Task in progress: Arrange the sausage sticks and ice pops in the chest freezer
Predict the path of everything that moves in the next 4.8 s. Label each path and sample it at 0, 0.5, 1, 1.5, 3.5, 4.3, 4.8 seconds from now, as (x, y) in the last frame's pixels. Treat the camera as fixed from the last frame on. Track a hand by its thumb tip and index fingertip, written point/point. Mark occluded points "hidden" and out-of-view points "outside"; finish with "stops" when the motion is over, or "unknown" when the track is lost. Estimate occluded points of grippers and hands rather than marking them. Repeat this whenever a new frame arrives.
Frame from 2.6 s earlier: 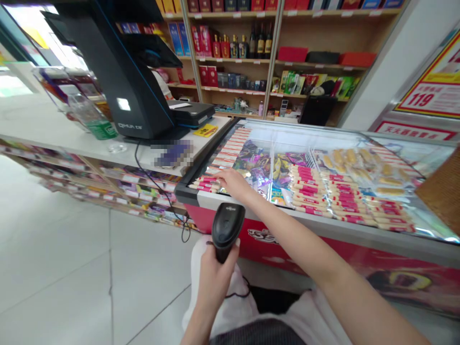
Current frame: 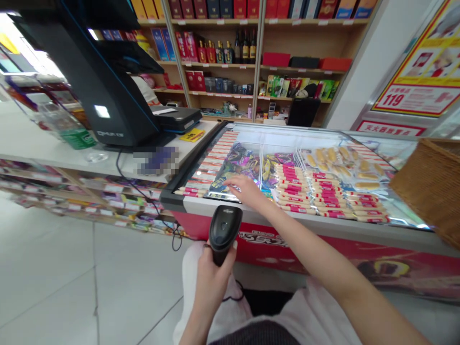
black handheld barcode scanner: (224, 231) (213, 232) (233, 226) (233, 225) hidden (228, 225) (225, 227)
sausage stick with red label: (192, 190) (197, 190) (239, 187) (241, 187) hidden hidden hidden
sausage stick with red label: (190, 194) (190, 194) (190, 194) (190, 194) (214, 187) (238, 191) (292, 171)
left hand: (235, 245)/(229, 249) (224, 245)/(218, 252) (242, 241)/(236, 241) (245, 238)/(238, 245) unknown
right hand: (230, 187)/(222, 187) (212, 190)/(203, 191) (255, 192)/(247, 188) (256, 192)/(248, 188) (219, 187)/(215, 187) (248, 194)/(244, 192) (300, 175)/(295, 172)

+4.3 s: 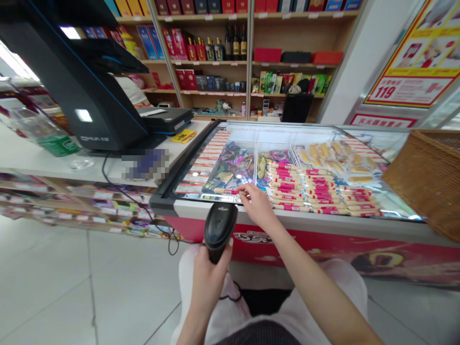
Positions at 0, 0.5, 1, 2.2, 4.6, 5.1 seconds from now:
black handheld barcode scanner: (219, 228) (217, 230) hidden (208, 195) hidden hidden
sausage stick with red label: (230, 192) (284, 169) (289, 172) (280, 166) hidden hidden
sausage stick with red label: hidden hidden hidden (245, 219) (234, 292) (316, 169)
right hand: (240, 194)/(235, 193) (292, 173)/(287, 170) (306, 181)/(297, 176) (295, 220)/(290, 218) (239, 296)/(229, 288) (328, 180)/(320, 174)

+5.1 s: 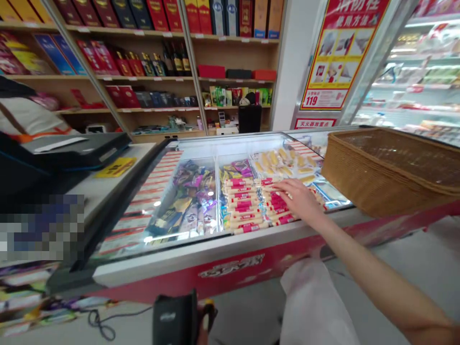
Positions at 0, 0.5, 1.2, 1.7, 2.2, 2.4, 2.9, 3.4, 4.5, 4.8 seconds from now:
black handheld barcode scanner: hidden hidden (345, 266) (323, 280) (299, 264) (279, 254) (260, 249) (266, 257) (285, 259) (289, 259)
sausage stick with red label: (238, 182) (238, 182) (238, 182) (240, 181) (232, 199) (234, 208) (232, 210) (220, 215) (99, 273) (99, 273)
right hand: (280, 191)/(273, 187) (284, 201)/(275, 194) (333, 276)/(330, 289) (312, 291)/(312, 302) (290, 280)/(290, 283) (270, 271)/(274, 279) (254, 267)/(255, 263) (259, 276)/(260, 274) (275, 278)/(278, 282) (279, 276)/(282, 281)

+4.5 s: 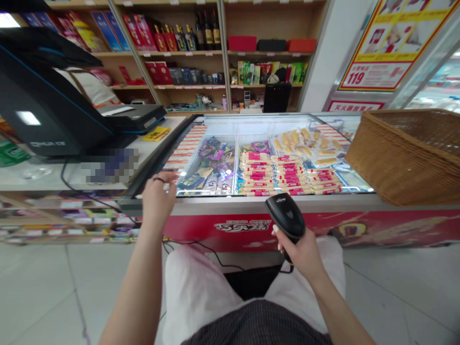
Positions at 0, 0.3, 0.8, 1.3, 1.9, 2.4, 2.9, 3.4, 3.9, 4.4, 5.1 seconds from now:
black handheld barcode scanner: (286, 218) (290, 219) (290, 220) (279, 211) (267, 207) (274, 215) (270, 217) (272, 216) (275, 220) (270, 215) (258, 210)
sausage stick with red label: hidden hidden (252, 170) (246, 176) (245, 177) (199, 170) (176, 181) (152, 192) stops
sausage stick with red label: hidden hidden hidden hidden hidden hidden hidden hidden (254, 160) (246, 174) (243, 179)
left hand: (173, 184)/(178, 180) (245, 188)/(248, 187) (251, 177)/(253, 175) (241, 176)/(242, 175) (239, 174)/(240, 179) (192, 175)/(194, 171) unknown
right hand: (274, 230)/(277, 234) (278, 228)/(281, 235) (278, 228)/(280, 238) (268, 221)/(270, 223) (259, 218)/(260, 219) (263, 226)/(265, 226) (260, 229)/(263, 231) (262, 229)/(265, 233) (264, 231)/(265, 229) (261, 226)/(262, 224) (251, 222)/(254, 226)

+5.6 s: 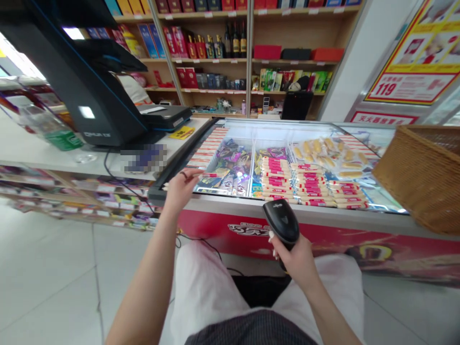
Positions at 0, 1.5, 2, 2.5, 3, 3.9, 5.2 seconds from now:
black handheld barcode scanner: (282, 224) (292, 226) (281, 215) (283, 216) (282, 222) (291, 222) (285, 216)
sausage stick with red label: (211, 175) (183, 182) stops
sausage stick with red label: hidden (276, 171) (269, 181) (268, 179) (192, 175) (186, 178) (186, 178)
sausage stick with red label: hidden hidden hidden hidden hidden (277, 166) (269, 181)
left hand: (201, 177)/(205, 173) (267, 177)/(272, 175) (259, 183)/(260, 182) (258, 183)/(260, 182) (185, 175)/(191, 174) (272, 172)/(274, 171) (260, 185)/(263, 182)
right hand: (270, 235)/(273, 239) (282, 237)/(281, 236) (276, 228)/(276, 226) (277, 228)/(277, 227) (274, 233)/(275, 232) (284, 235)/(284, 234) (279, 227)/(278, 227)

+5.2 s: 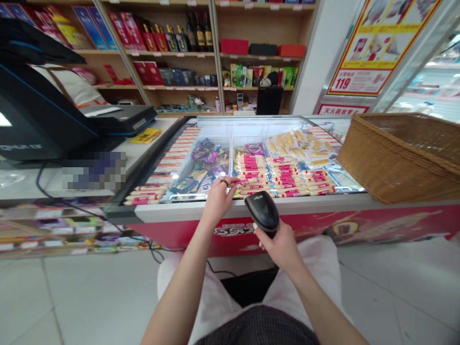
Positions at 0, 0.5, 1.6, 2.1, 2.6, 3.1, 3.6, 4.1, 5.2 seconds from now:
black handheld barcode scanner: (262, 214) (264, 217) (262, 223) (269, 223) (266, 214) (266, 209) (268, 216) (262, 220) (271, 219)
sausage stick with red label: (243, 180) (239, 179) (152, 185) stops
sausage stick with red label: hidden hidden hidden (250, 166) (247, 176) (243, 179) (221, 173) (153, 177) (156, 178)
left hand: (236, 185)/(239, 181) (231, 184)/(234, 179) (228, 182)/(233, 176) (244, 169)/(247, 168) (240, 180)/(243, 179) (238, 178)/(239, 185) (213, 174)/(216, 172) (142, 179)/(149, 182) (241, 165)/(244, 165)
right hand: (257, 226)/(257, 226) (257, 230)/(259, 230) (255, 236)/(256, 233) (262, 237)/(262, 235) (260, 226)/(261, 226) (260, 221)/(261, 220) (260, 228)/(262, 227) (255, 233)/(257, 231) (265, 232)/(267, 231)

